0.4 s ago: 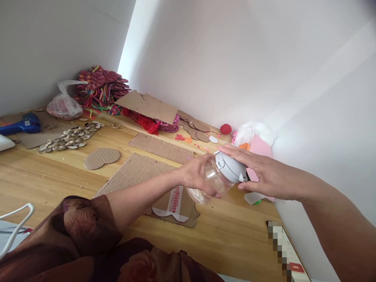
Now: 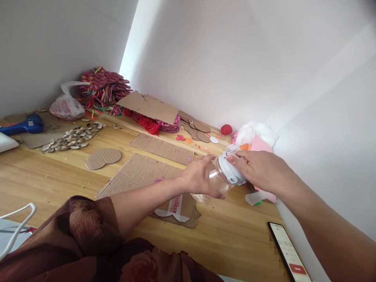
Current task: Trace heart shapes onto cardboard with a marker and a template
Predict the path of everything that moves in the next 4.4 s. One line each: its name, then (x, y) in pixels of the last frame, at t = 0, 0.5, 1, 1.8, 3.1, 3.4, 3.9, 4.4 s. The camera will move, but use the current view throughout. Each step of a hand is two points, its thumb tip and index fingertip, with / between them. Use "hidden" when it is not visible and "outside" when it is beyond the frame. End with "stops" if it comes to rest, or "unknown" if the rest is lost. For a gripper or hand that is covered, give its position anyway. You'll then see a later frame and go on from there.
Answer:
clear water bottle with grey lid: (221, 176) (220, 169) (220, 166) (232, 135) stops
small pink plastic cup: hidden (230, 179) (230, 179) (230, 179) (230, 179) (230, 179) (230, 185) (216, 210)
white marker with pink tip: hidden hidden hidden (233, 179) (233, 179) (233, 179) (236, 185) (222, 217)
left hand: (226, 198)/(217, 158) (223, 189)/(214, 151) (223, 188)/(213, 151) (178, 167)/(177, 172) (169, 165)/(173, 160) (173, 168)/(175, 164) (192, 190)/(199, 171) (216, 221)/(222, 197)
right hand: (228, 156)/(234, 165) (221, 160)/(227, 154) (217, 157)/(223, 146) (229, 127)/(239, 118) (219, 189)/(222, 202) (229, 186)/(240, 183) (223, 188)/(230, 178) (209, 226)/(231, 200)

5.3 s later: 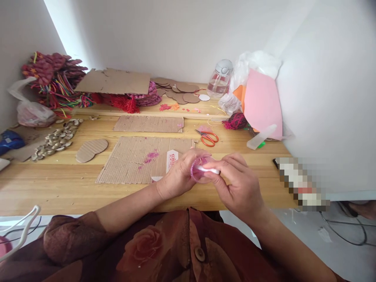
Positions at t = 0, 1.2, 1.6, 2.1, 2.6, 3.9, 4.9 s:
white marker with pink tip: (209, 170) (214, 162) (213, 166) (214, 168) (210, 170) (207, 169) (207, 168)
left hand: (208, 173)/(211, 158) (210, 172)/(209, 154) (212, 187)/(209, 160) (213, 187)/(208, 165) (214, 190)/(211, 165) (209, 187)/(208, 165) (209, 182)/(207, 162)
right hand: (208, 171)/(204, 171) (216, 161)/(213, 163) (216, 164)/(214, 168) (215, 167)/(213, 169) (211, 169)/(209, 170) stops

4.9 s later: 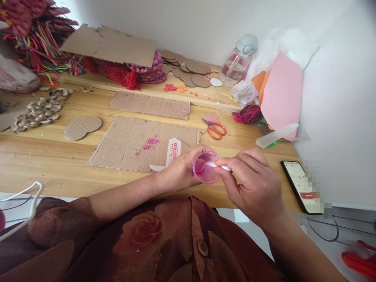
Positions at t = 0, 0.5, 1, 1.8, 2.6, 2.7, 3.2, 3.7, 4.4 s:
small pink plastic cup: (206, 168) (205, 169) (205, 168) (206, 171) (210, 168) (210, 166) (210, 170) (239, 152) (239, 144)
white marker with pink tip: (217, 165) (214, 165) (212, 172) (218, 166) (218, 161) (215, 164) (220, 165) (250, 150) (248, 146)
left hand: (214, 179)/(215, 157) (216, 181)/(215, 158) (216, 182)/(214, 159) (212, 176)/(217, 162) (219, 178)/(222, 158) (221, 180)/(221, 156) (222, 187)/(217, 158) (241, 167)/(247, 142) (163, 137)/(170, 130)
right hand: (219, 167)/(217, 167) (216, 168)/(212, 168) (214, 170)/(211, 172) (218, 167)/(213, 169) (224, 170)/(216, 168) (220, 172)/(216, 169) (224, 165)/(218, 169) (247, 148)/(246, 150) (246, 142)/(247, 143)

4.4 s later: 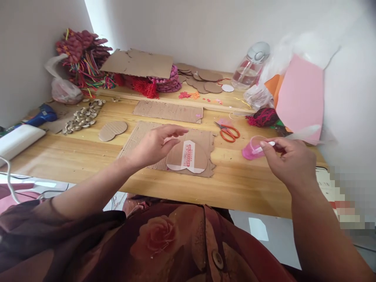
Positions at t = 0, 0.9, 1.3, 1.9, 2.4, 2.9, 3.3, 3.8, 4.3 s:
left hand: (180, 138)/(185, 132) (187, 170)/(194, 161) (187, 167)/(194, 160) (183, 149)/(193, 148) (183, 158)/(192, 151) (186, 161)/(193, 157) (181, 161)/(195, 162) (191, 169)/(198, 161) (193, 169)/(199, 160)
right hand: (261, 143)/(262, 144) (265, 140)/(265, 147) (264, 139)/(265, 144) (264, 140)/(266, 145) (265, 137)/(267, 144) (267, 137)/(266, 144) (267, 136)/(267, 147) (264, 135)/(265, 143) unknown

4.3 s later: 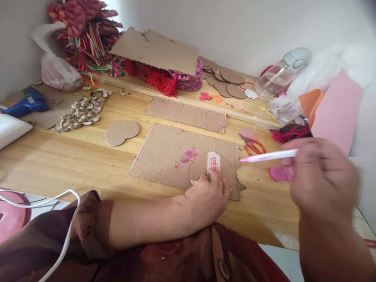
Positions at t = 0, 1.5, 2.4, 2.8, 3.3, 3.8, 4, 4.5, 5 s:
white marker with pink tip: hidden (201, 145) (196, 147) (216, 138) (219, 139) (222, 139) (228, 141) (236, 147) (248, 158)
left hand: (220, 192)/(224, 179) (221, 189)/(225, 178) (220, 188)/(221, 179) (222, 191)/(223, 180) (219, 188)/(223, 176) (217, 186)/(223, 175) (217, 184)/(223, 173) (212, 181)/(222, 168) (210, 181)/(221, 169)

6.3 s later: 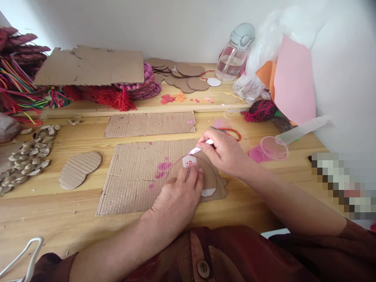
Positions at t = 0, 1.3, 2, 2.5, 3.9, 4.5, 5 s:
white marker with pink tip: (200, 147) (236, 186) (283, 183) (284, 148) (346, 158) (235, 164) (232, 167)
right hand: (198, 144)/(202, 147) (233, 185)/(238, 192) (277, 181)/(284, 184) (281, 143)/(281, 147) (357, 149)/(343, 153) (231, 162)/(231, 164) (228, 166)/(229, 168)

